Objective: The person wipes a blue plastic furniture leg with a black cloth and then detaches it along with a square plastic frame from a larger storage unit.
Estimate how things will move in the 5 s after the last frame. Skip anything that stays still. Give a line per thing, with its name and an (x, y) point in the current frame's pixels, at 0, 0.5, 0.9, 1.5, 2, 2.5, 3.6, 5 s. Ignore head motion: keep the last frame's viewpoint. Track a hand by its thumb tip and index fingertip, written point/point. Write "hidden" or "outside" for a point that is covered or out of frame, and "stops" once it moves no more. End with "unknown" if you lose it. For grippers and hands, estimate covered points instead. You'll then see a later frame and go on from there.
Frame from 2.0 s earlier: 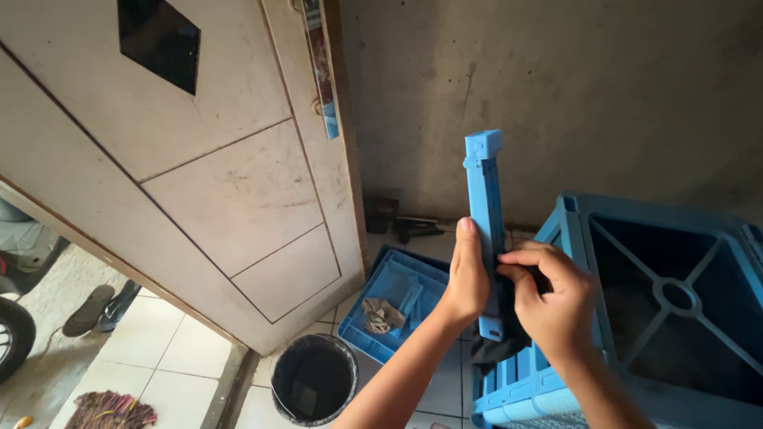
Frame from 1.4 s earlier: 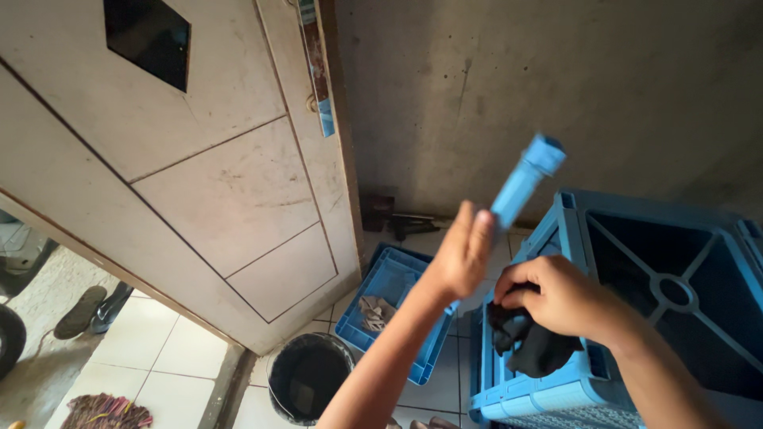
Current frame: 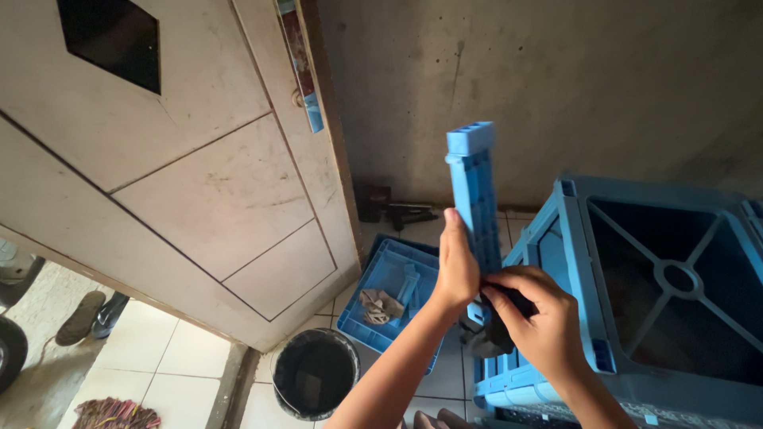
blue ribbed plastic leg: (479, 220) (475, 223) (480, 199) (475, 207) (480, 214) (479, 218) (477, 234) (477, 234)
black cloth: (497, 324) (502, 339) (505, 335) (520, 321) (513, 320) (506, 318) (513, 325) (530, 336)
left hand: (447, 210)/(489, 220) (451, 200)/(480, 218) (454, 179)/(489, 205) (440, 190)/(493, 202) (449, 201)/(492, 214) (449, 206)/(490, 220) (456, 214)/(480, 231) (445, 208)/(498, 230)
right hand: (491, 293)/(493, 276) (496, 301)/(478, 285) (505, 309)/(483, 302) (515, 293)/(514, 271) (511, 284)/(513, 266) (510, 274)/(514, 259) (501, 292)/(496, 278) (537, 304)/(526, 301)

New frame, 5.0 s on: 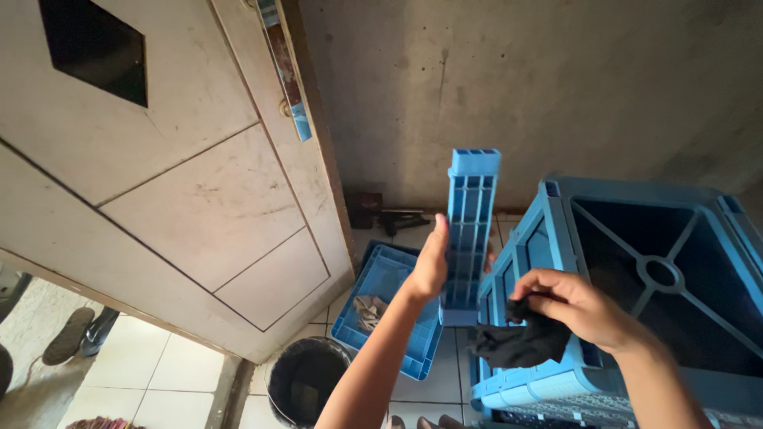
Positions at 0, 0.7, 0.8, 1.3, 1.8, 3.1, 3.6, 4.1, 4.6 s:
blue ribbed plastic leg: (467, 238) (497, 266) (498, 267) (507, 259) (508, 256) (511, 245) (530, 246) (521, 250) (503, 245)
black cloth: (525, 337) (577, 266) (582, 263) (574, 270) (561, 300) (519, 316) (528, 332) (531, 316) (512, 308)
left hand: (435, 213)/(488, 233) (474, 223)/(515, 253) (472, 227)/(511, 249) (482, 232)/(519, 240) (481, 235)/(518, 240) (496, 250)/(509, 215) (513, 261)/(519, 223) (510, 260)/(514, 226) (497, 250)/(501, 217)
right hand: (530, 305)/(518, 302) (602, 231)/(601, 205) (604, 216)/(603, 192) (595, 231)/(605, 201) (543, 272)/(548, 251) (516, 280)/(520, 259) (543, 272)/(544, 251) (521, 283)/(522, 270) (508, 295)/(521, 263)

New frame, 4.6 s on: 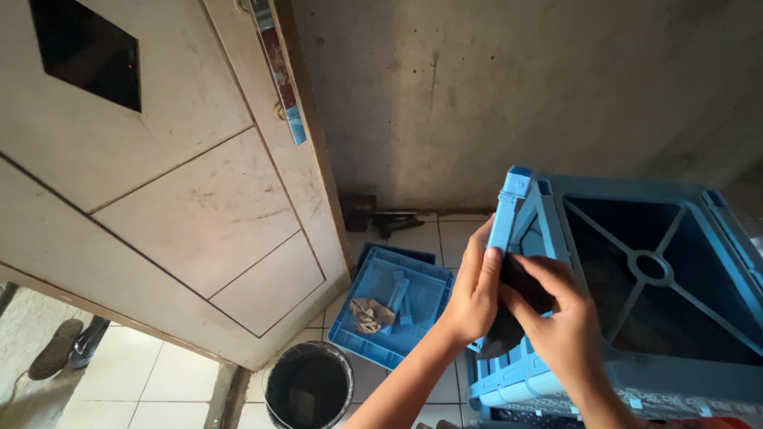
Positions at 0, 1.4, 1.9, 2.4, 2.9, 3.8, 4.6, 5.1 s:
blue ribbed plastic leg: (500, 244) (507, 258) (474, 260) (489, 285) (483, 296) (480, 274) (463, 270) (488, 273)
black cloth: (511, 307) (535, 329) (548, 324) (571, 341) (563, 291) (487, 336) (528, 324) (488, 317)
left hand: (493, 250)/(496, 216) (501, 252)/(516, 238) (462, 239)/(485, 234) (461, 256)/(509, 271) (453, 271)/(495, 274) (460, 276)/(482, 257) (431, 259)/(474, 253) (461, 272)/(486, 261)
right hand: (506, 294)/(518, 262) (519, 277)/(518, 274) (539, 297)/(540, 290) (587, 301)/(589, 287) (594, 271)/(582, 261) (494, 356)/(514, 295) (557, 322)/(544, 277) (505, 333)/(523, 279)

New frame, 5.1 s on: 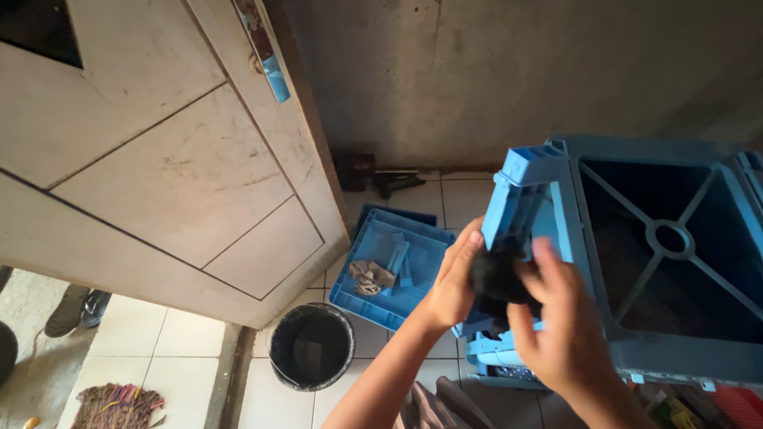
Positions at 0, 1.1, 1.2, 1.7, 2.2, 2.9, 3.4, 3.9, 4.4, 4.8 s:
blue ribbed plastic leg: (503, 236) (500, 242) (503, 241) (517, 228) (512, 221) (510, 240) (526, 228) (525, 244) (536, 244) (542, 241)
black cloth: (501, 284) (568, 287) (578, 290) (532, 273) (534, 284) (577, 296) (545, 281) (582, 280) (552, 289) (567, 276)
left hand: (473, 234)/(502, 222) (463, 230)/(505, 230) (467, 230)/(509, 229) (493, 229)/(521, 211) (493, 223)/(505, 241) (471, 224)/(515, 235) (503, 234)/(521, 214) (495, 232)/(525, 227) (512, 248)/(527, 246) (519, 240)/(527, 235)
right hand: (517, 301)/(546, 246) (599, 297)/(647, 223) (588, 301)/(664, 218) (540, 277)/(585, 237) (551, 271)/(541, 227) (603, 290)/(642, 242) (550, 283)/(605, 227) (608, 277)/(673, 246) (595, 276)/(611, 212) (580, 265)/(689, 214)

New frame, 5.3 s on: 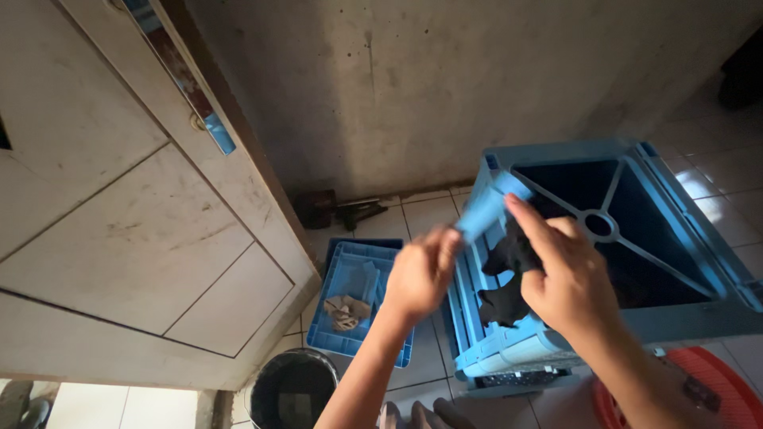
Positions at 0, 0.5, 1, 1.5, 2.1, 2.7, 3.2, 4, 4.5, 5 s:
blue ribbed plastic leg: (470, 229) (438, 244) (451, 241) (467, 252) (440, 236) (396, 240) (397, 237) (342, 268) (342, 302) (384, 308)
black cloth: (509, 274) (524, 287) (526, 306) (511, 322) (481, 323) (448, 325) (455, 328) (391, 337) (427, 309) (457, 323)
left hand: (452, 238)/(453, 246) (408, 216)/(460, 234) (418, 222)/(470, 231) (436, 241)/(481, 234) (418, 241)/(440, 218) (366, 248)/(401, 232) (375, 241)/(397, 224) (318, 263)/(356, 258) (322, 302)/(356, 292) (386, 315)/(394, 317)
right hand: (544, 261)/(516, 199) (557, 252)/(551, 227) (553, 297)/(536, 276) (521, 330)/(502, 291) (493, 325)/(477, 302) (455, 342)/(443, 309) (459, 326)/(453, 315) (390, 331)/(389, 314) (435, 276)/(435, 275) (464, 299)/(462, 305)

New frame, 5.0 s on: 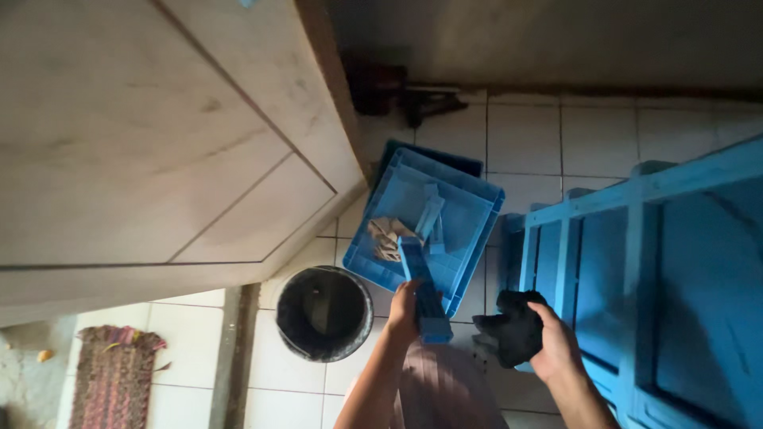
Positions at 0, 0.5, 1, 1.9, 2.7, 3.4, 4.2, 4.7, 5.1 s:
blue ribbed plastic leg: (422, 287) (436, 215) (419, 240) stops
black cloth: (513, 328) (493, 282) (484, 297) (425, 282) stops
left hand: (419, 279)/(427, 281) (435, 239)/(421, 241) (426, 287)/(433, 282) outside outside outside outside outside outside
right hand: (535, 303)/(525, 301) (496, 288)/(502, 271) (506, 286)/(496, 282) outside outside outside outside outside outside

